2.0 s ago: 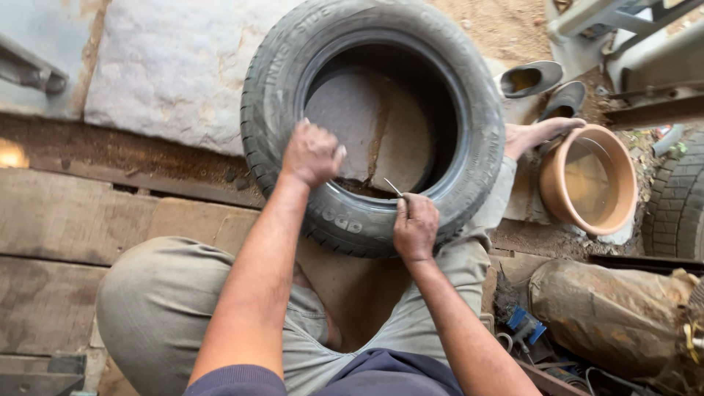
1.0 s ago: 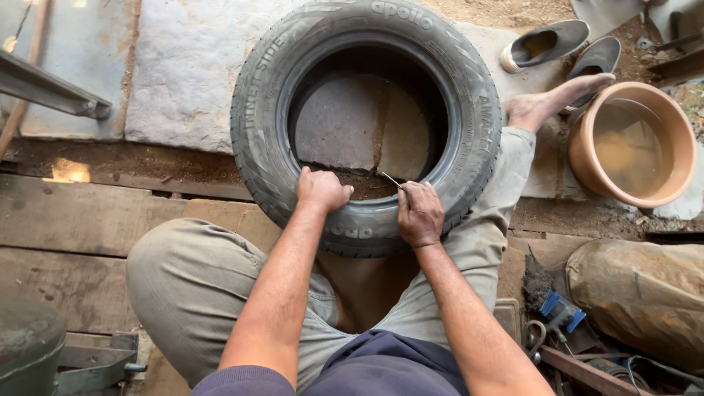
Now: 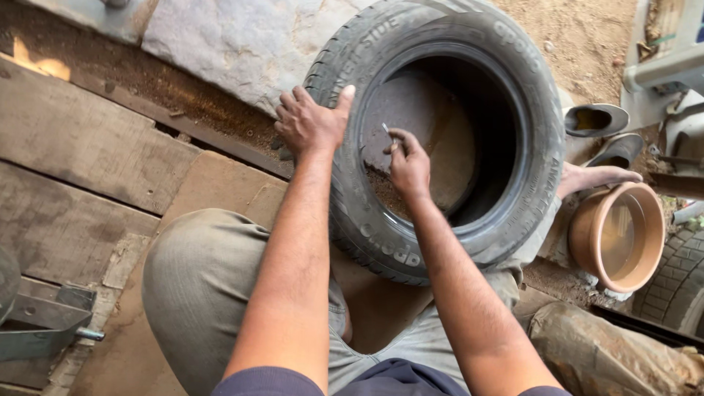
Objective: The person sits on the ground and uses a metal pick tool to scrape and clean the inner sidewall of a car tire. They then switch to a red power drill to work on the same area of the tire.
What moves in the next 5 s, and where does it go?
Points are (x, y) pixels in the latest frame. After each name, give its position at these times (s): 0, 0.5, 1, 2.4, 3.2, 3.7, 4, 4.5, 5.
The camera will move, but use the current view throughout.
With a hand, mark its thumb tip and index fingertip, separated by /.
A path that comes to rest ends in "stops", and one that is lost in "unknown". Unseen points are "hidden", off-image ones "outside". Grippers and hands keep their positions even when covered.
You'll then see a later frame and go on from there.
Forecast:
thin metal pick tool: (389, 134) (387, 98) (383, 89) (384, 88) (382, 107) (362, 155) (363, 154) (365, 148) (363, 142)
right hand: (394, 147)/(391, 135) (387, 102)/(385, 99) (383, 90)/(382, 89) (384, 90)/(383, 89) (383, 109)/(381, 107) (365, 160)/(363, 156) (366, 158)/(365, 154) (367, 152)/(365, 147) (365, 145)/(363, 141)

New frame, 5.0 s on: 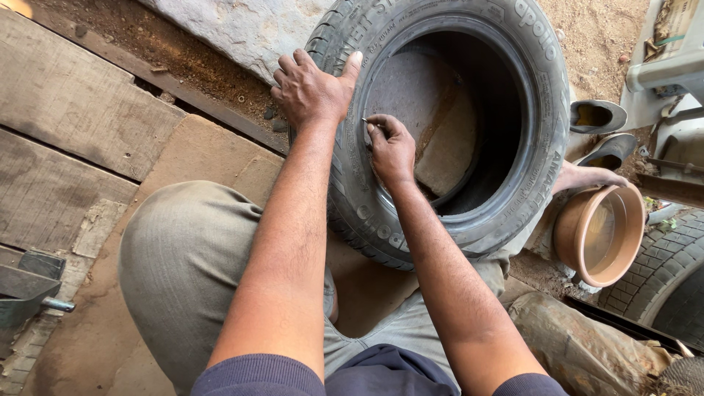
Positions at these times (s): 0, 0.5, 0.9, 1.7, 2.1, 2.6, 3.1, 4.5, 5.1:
left hand: (358, 55)/(299, 62) (356, 54)/(298, 61) (356, 54)/(299, 62) (355, 54)/(298, 60) (374, 106)/(323, 16) (359, 112)/(319, 16) stops

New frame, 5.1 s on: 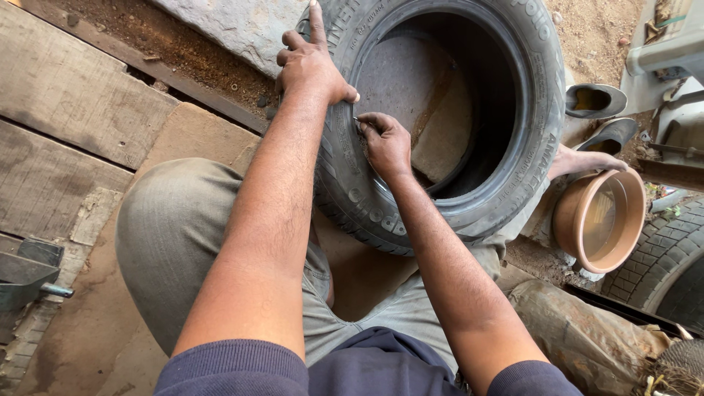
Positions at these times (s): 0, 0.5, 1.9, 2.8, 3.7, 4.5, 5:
grey Apollo car tire: (432, 101) (432, 100) (435, 102) (443, 115) stops
thin metal pick tool: (357, 120) (358, 105) (454, 177) (410, 174) stops
left hand: (354, 96)/outside (354, 94)/outside (349, 95)/(304, 8) (357, 59)/(301, 38) (360, 60)/(304, 40) (359, 59)/(305, 46) (359, 59)/(307, 48)
right hand: (362, 125)/(360, 118) (362, 112)/(360, 105) (434, 171)/(428, 169) (390, 181)/(385, 177) stops

